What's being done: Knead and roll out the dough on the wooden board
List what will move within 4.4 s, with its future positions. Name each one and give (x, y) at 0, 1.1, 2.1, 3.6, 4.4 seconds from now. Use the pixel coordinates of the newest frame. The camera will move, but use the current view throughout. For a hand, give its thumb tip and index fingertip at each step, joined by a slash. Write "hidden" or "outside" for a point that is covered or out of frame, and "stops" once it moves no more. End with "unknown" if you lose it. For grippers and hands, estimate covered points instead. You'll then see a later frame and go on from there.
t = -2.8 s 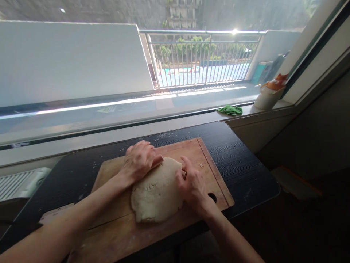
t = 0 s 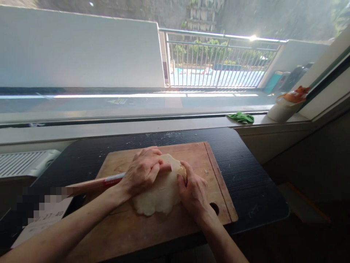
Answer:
flattened pale dough: (160, 188) (157, 186) (157, 187) (160, 188) (152, 181)
wooden rolling pin: (116, 179) (116, 172) (112, 174) (109, 187) (93, 189)
left hand: (162, 165)/(166, 166) (166, 152)/(167, 144) (168, 148)/(168, 141) (162, 162)/(164, 157) (135, 162)/(138, 158)
right hand: (182, 175)/(182, 162) (182, 176)/(182, 163) (182, 175)/(182, 162) (173, 162)/(182, 166) (161, 163)/(163, 164)

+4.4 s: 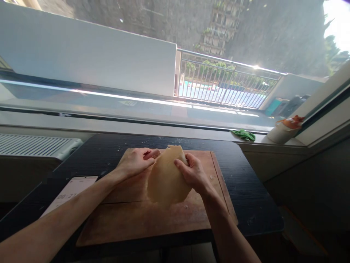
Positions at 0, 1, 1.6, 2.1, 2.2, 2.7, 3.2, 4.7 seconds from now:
flattened pale dough: (168, 176) (170, 187) (169, 186) stops
wooden rolling pin: (118, 176) (137, 166) (139, 161) (140, 161) (140, 161) (144, 162) (144, 162) (150, 158)
left hand: (153, 159)/(155, 156) (176, 155)/(176, 149) (176, 149)/(174, 147) (176, 147)/(173, 146) (177, 149)/(175, 148) (178, 150)/(176, 148) (179, 149)/(177, 147) (180, 149)/(176, 143)
right hand: (178, 162)/(177, 164) (189, 172)/(192, 161) (189, 173)/(186, 172) (189, 174)/(185, 173) stops

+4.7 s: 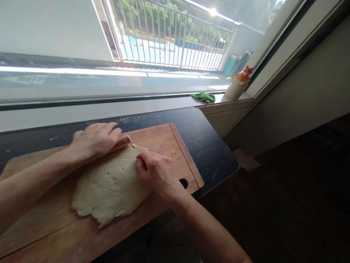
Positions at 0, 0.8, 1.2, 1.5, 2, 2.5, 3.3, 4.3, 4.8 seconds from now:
flattened pale dough: (110, 186) (117, 191) (116, 186) (126, 187) (118, 188) (113, 193) (113, 197) (116, 193) (125, 193)
wooden rolling pin: (68, 161) (49, 177) (41, 179) (8, 204) outside (32, 185) (57, 190) (54, 182) (59, 188)
left hand: (123, 133)/(117, 126) (120, 143)/(122, 133) (115, 136)/(118, 138) (95, 173)/(99, 164) (63, 169)/(72, 158) (109, 140)/(107, 134) (116, 151)/(122, 139) (114, 137)/(118, 134) (115, 142)/(120, 140)
right hand: (140, 160)/(139, 162) (141, 162)/(138, 164) (143, 159)/(141, 149) (132, 154)/(140, 156) (136, 166)/(139, 167) (140, 157)/(142, 147) (142, 156)/(141, 147) stops

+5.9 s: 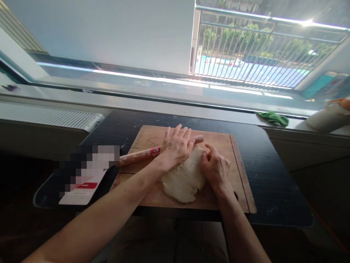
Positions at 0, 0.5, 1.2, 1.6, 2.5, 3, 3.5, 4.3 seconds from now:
wooden rolling pin: (160, 151) (156, 150) (160, 140) (163, 149) (172, 156) (177, 154) (180, 155) (192, 160)
left hand: (194, 137)/(192, 129) (186, 139)/(188, 136) (190, 136)/(188, 134) (189, 158)/(194, 150) (155, 147)/(161, 145) (163, 149)/(158, 149) (163, 149)/(160, 151) unknown
right hand: (207, 152)/(207, 145) (207, 152)/(207, 145) (207, 151)/(208, 145) (217, 149)/(216, 141) (197, 157)/(194, 150) (201, 148)/(199, 142) (199, 142)/(201, 144) (188, 143)/(191, 146)

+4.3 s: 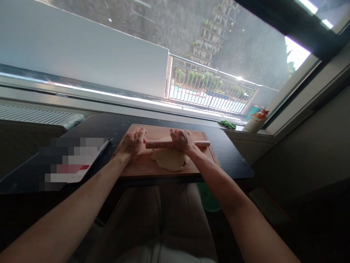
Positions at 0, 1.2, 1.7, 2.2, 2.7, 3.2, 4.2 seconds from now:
wooden rolling pin: (176, 145) (187, 142) (188, 142) (189, 144) (189, 141) (187, 139) (188, 143)
right hand: (173, 130)/(175, 135) (173, 128)/(172, 126) (172, 132)/(173, 129) (174, 135)/(176, 132) (173, 131)/(174, 129) (173, 128)/(175, 127) (176, 134)/(176, 135)

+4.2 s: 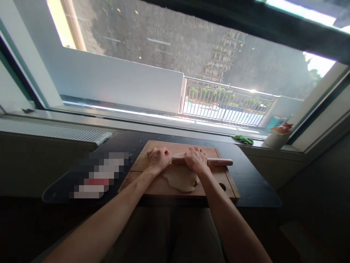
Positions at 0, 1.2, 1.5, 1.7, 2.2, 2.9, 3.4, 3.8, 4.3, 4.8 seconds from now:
flattened pale dough: (180, 176) (175, 172) (174, 171) (175, 172) (176, 173) (174, 173) (176, 173) (178, 163) (177, 172) (177, 171)
wooden rolling pin: (201, 161) (207, 166) (211, 165) (211, 166) (211, 166) (209, 169) (213, 162) (218, 162) (218, 165) (211, 166)
right hand: (189, 152)/(189, 152) (197, 153)/(196, 161) (196, 149)/(195, 152) (192, 150)/(190, 150) (194, 149)/(193, 150) (189, 154)/(190, 156) (199, 143)/(199, 147) (201, 147)/(202, 152) (199, 147)/(201, 154) (195, 149)/(196, 151)

